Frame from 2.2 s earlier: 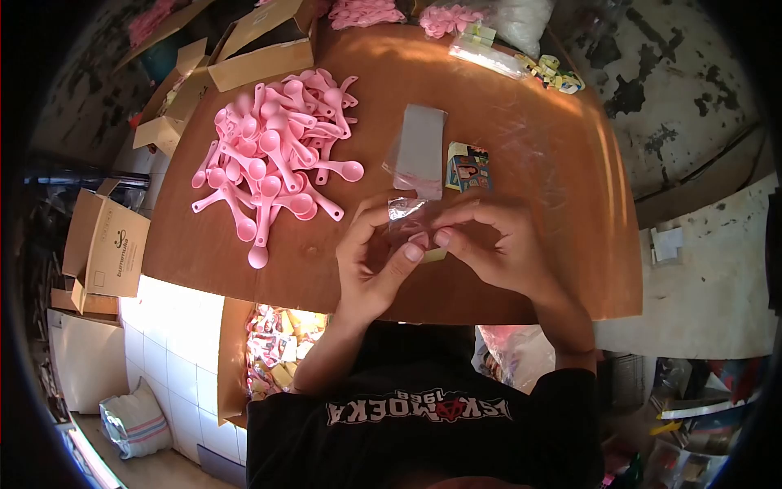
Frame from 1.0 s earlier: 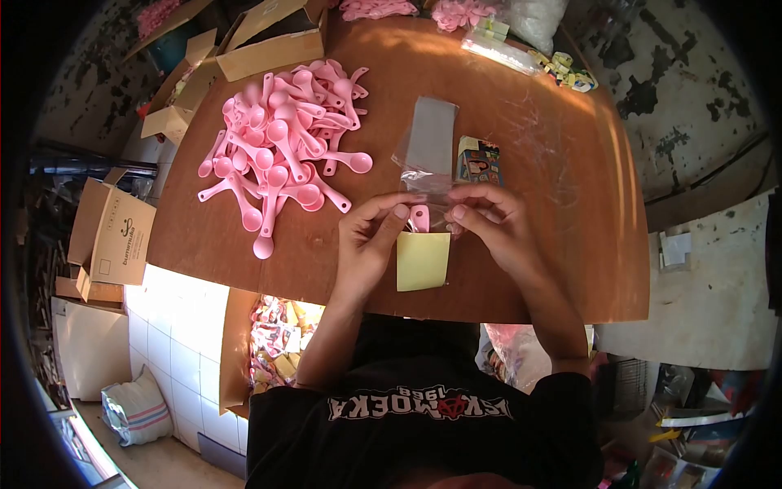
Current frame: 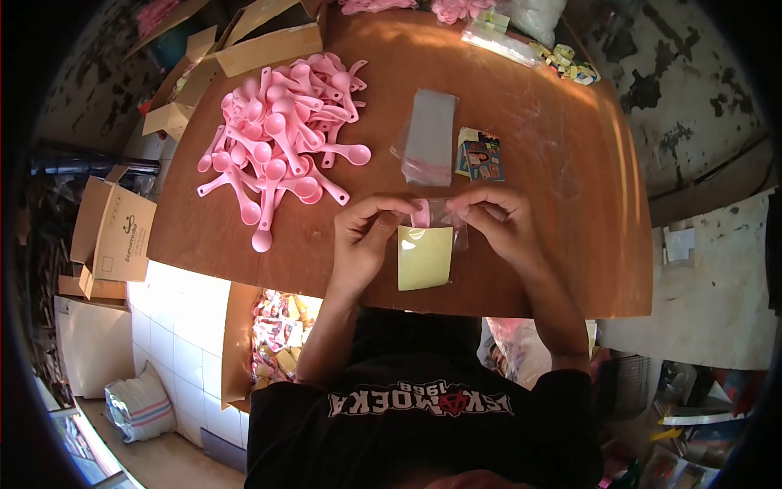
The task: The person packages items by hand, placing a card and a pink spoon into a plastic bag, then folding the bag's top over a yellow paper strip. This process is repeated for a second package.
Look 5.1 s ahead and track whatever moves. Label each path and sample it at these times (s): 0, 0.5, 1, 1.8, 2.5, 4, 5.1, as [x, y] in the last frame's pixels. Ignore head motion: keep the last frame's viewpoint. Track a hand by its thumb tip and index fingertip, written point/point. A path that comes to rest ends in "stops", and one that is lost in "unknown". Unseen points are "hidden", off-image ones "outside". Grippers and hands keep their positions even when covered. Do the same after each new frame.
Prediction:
clear plastic bag: [430, 134] [430, 134] [426, 133] [424, 134] [427, 112] [359, 209] [390, 217]
blue printed card with yellow back: [483, 159] [483, 159] hidden hidden hidden [483, 194] [421, 240]
left hand: [394, 212]/[412, 208] [412, 245]/[406, 217] [290, 348]/[289, 332] [391, 282]/[400, 260] [427, 212]/[429, 177] [379, 212]/[389, 194] [430, 236]/[436, 215]
right hand: [463, 209]/[453, 204] [444, 242]/[444, 214] [443, 176]/[438, 166] [438, 151]/[435, 149] [455, 134]/[449, 129] [501, 206]/[502, 194] [460, 263]/[457, 242]

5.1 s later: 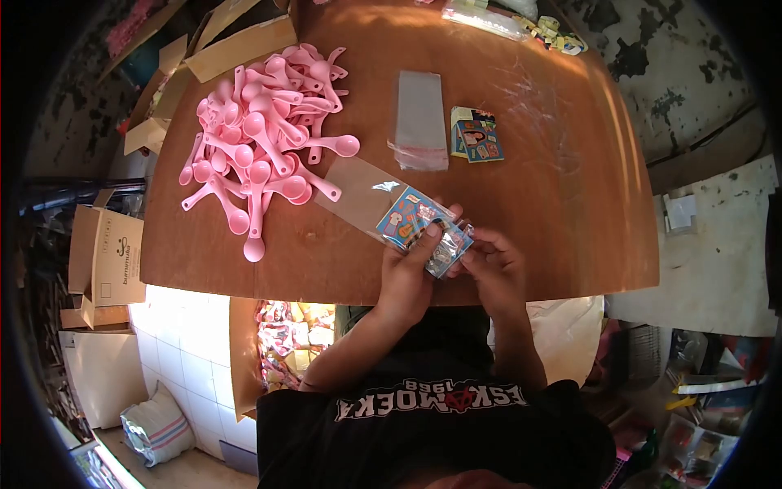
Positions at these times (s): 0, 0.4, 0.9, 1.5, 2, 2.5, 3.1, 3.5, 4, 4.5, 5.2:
clear plastic bag: [389, 210] [418, 222] [431, 225] [430, 228] [409, 229] [331, 244] [332, 255] [349, 242] [304, 231] [326, 225] [328, 223]
blue printed card with yellow back: [424, 231] [418, 224] [434, 235] [427, 224] [402, 220] [301, 228] [302, 240] [317, 224] [267, 226] [293, 215] [296, 217]
pink plastic spoon: [332, 143] [332, 143] [332, 143] [332, 143] [332, 143] [332, 143] [394, 134] [415, 130] [425, 207] [407, 244] [388, 238]
left hand: [434, 227]/[438, 204] [455, 240]/[458, 211] [429, 222]/[431, 191] [442, 228]/[445, 197] [422, 238]/[436, 213] [312, 233]/[328, 204] [311, 247]/[331, 223] [327, 231]/[344, 208] [257, 223]/[284, 192] [289, 215]/[312, 185] [308, 212]/[317, 189]
right hand: [468, 252]/[463, 230] [466, 247]/[476, 222] [473, 245]/[483, 217] [455, 255]/[456, 250] [431, 254]/[439, 237] [377, 184]/[369, 171] [408, 124]/[394, 120] [435, 143]/[440, 135] [440, 225]/[438, 221] [439, 261]/[422, 235] [423, 253]/[406, 218]

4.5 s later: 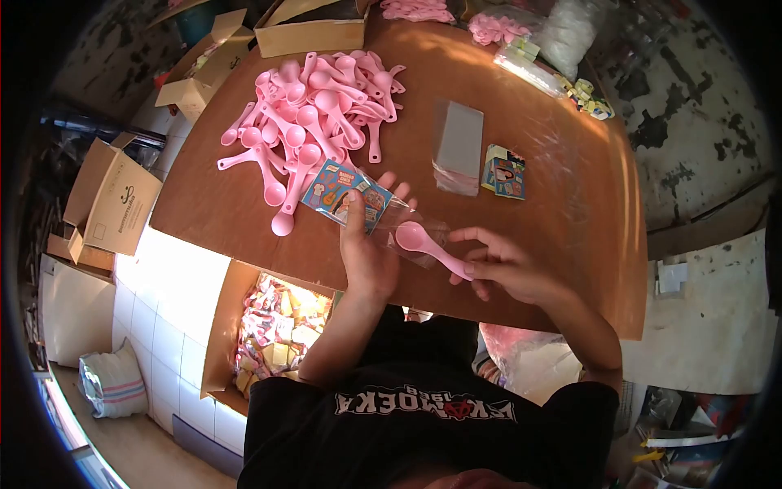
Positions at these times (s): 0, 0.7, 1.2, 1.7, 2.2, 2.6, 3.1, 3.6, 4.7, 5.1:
clear plastic bag: [373, 213] [373, 213] [389, 218] [450, 199] [491, 225] [475, 242] [489, 265] [465, 243] [472, 243] [478, 242]
blue printed card with yellow back: [346, 196] [345, 199] [362, 198] [430, 190] [501, 255] [463, 279] [465, 277] [467, 276] [470, 256] [475, 257]
pink plastic spoon: [435, 249] [421, 240] [419, 235] [461, 200] [482, 245] [443, 244] hidden hidden hidden [464, 220]
left hand: [346, 194]/[367, 175] [361, 196]/[368, 181] [387, 203]/[389, 185] [407, 213]/[431, 198] [476, 246]/[464, 194] [464, 232]/[469, 215] [472, 262]/[480, 246] [450, 243]/[443, 205] [464, 215]/[470, 202] [455, 209]/[466, 199]
right hand: [466, 266]/[452, 244] [454, 256]/[442, 225] [456, 253]/[444, 216] [506, 208]/[493, 197] [512, 199]/[507, 195] [501, 221]/[501, 206] [512, 235]/[509, 227] [632, 171]/[624, 164] [500, 228]/[493, 215] [507, 217]/[501, 206]

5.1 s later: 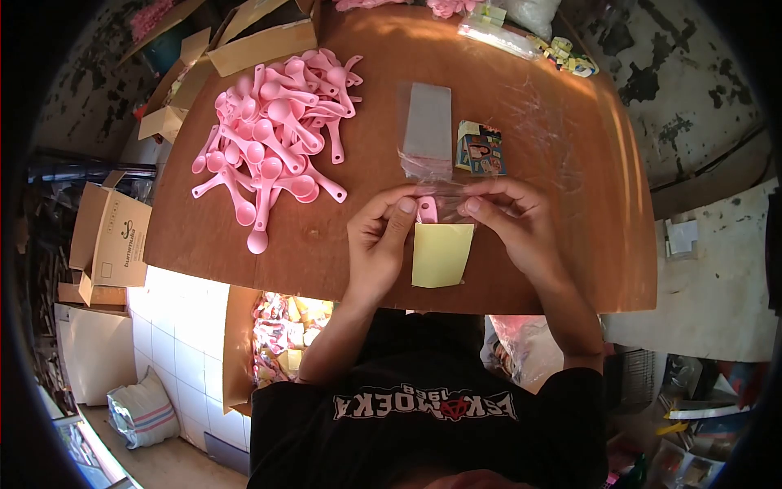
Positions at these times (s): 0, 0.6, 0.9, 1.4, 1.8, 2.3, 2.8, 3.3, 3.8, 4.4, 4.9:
clear plastic bag: [442, 237] [443, 241] [439, 246] [436, 248] [369, 338] hidden hidden hidden hidden hidden hidden
blue printed card with yellow back: [441, 254] [440, 257] [438, 260] [435, 261] [365, 345] hidden hidden hidden hidden hidden hidden
clear plastic bag: [428, 130] [428, 130] [428, 130] [428, 130] [428, 130] [425, 132] [409, 134] [393, 153] [409, 153] [400, 210] [392, 214]
left hand: [409, 206]/[422, 190] [411, 201]/[422, 189] [408, 205]/[420, 199] [417, 224]/[418, 207] [353, 340]/[362, 317] [319, 340]/[316, 319] [387, 276]/[384, 224] [423, 234]/[411, 185] [389, 234]/[401, 213] [389, 277]/[400, 241] [384, 276]/[400, 233]
right hand: [472, 203]/[465, 192] [478, 206]/[470, 194] [478, 217]/[468, 209] [468, 238]/[464, 214] [449, 275]/[435, 250] [427, 150]/[431, 145] [432, 156]/[435, 156] [429, 176]/[433, 177] [453, 138]/[460, 141] [449, 139]/[456, 144] [415, 230]/[410, 214]

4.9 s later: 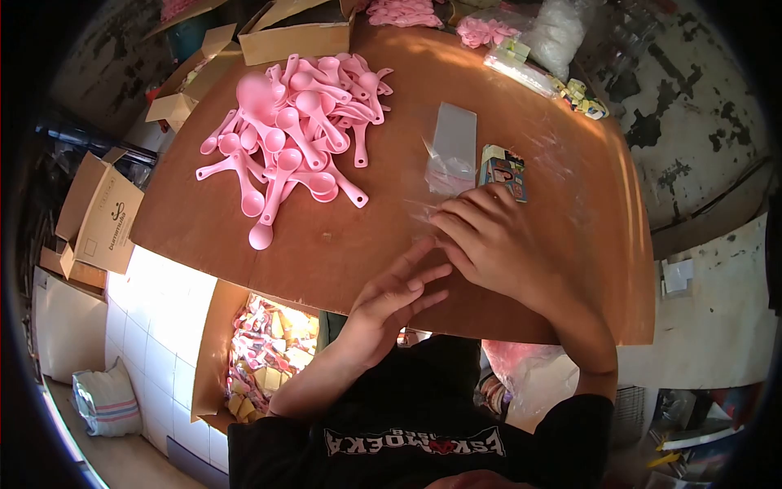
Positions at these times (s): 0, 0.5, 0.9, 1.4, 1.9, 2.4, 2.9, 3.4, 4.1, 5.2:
clear plastic bag: [425, 220] [439, 246] [418, 235] [412, 234] [405, 230] [411, 234] [419, 237] [427, 241] [429, 248] [449, 267]
blue printed card with yellow back: [507, 176] [507, 176] [507, 178] [523, 199] [471, 279] [471, 277] [467, 271] [462, 279] [458, 282] [455, 270]
left hand: [419, 282]/[430, 242] [437, 250]/[471, 246] [431, 240]/[445, 224] [419, 239]/[428, 221] [419, 237]/[429, 217] [419, 236]/[428, 215] [435, 240]/[447, 218] [447, 246]/[459, 225] [450, 252]/[463, 230] [454, 254]/[465, 237]
right hand: [448, 240]/[445, 222] [471, 288]/[468, 272] [513, 191]/[536, 194] [546, 205]/[547, 202] [499, 300]/[507, 284] [495, 300]/[502, 283] [492, 295]/[498, 279] [489, 302]/[493, 286] [490, 303]/[493, 288] [488, 299]/[497, 275]

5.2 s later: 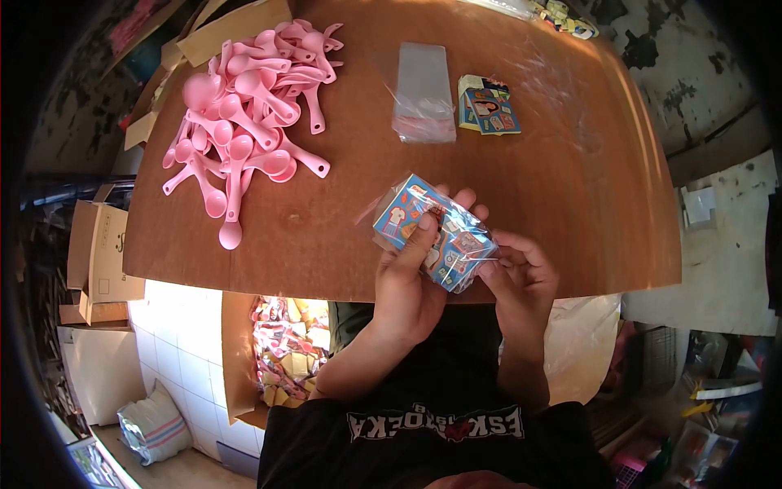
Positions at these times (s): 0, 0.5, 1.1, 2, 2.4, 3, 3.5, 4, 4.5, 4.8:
clear plastic bag: [428, 230] [423, 216] [427, 245] [389, 275] [348, 260] [354, 266] [337, 249] [332, 218] [363, 224] [411, 227]
blue printed card with yellow back: [435, 233] [430, 227] [425, 254] [356, 242] [314, 242] [309, 243] [284, 230] [284, 207] [315, 201] [373, 203]
pink plastic spoon: [304, 156] [304, 156] [304, 156] [304, 156] [304, 156] [296, 148] [346, 140] [444, 242] [402, 227] [434, 219]
left hand: [426, 215]/[442, 189] [476, 248]/[485, 212] [403, 230]/[416, 189] [344, 231]/[383, 200] [299, 240]/[320, 206] [303, 241]/[316, 208] [272, 218]/[287, 187] [267, 193]/[287, 163] [317, 191]/[343, 160] [358, 191]/[395, 166]
right hand: [484, 262]/[492, 229] [487, 262]/[505, 226] [467, 283]/[474, 244] [482, 329]/[469, 324] [398, 181]/[385, 158] [321, 154]/[317, 137] [391, 150]/[385, 137] [513, 273]/[515, 261] [469, 266]/[473, 249] [485, 248]/[500, 240]

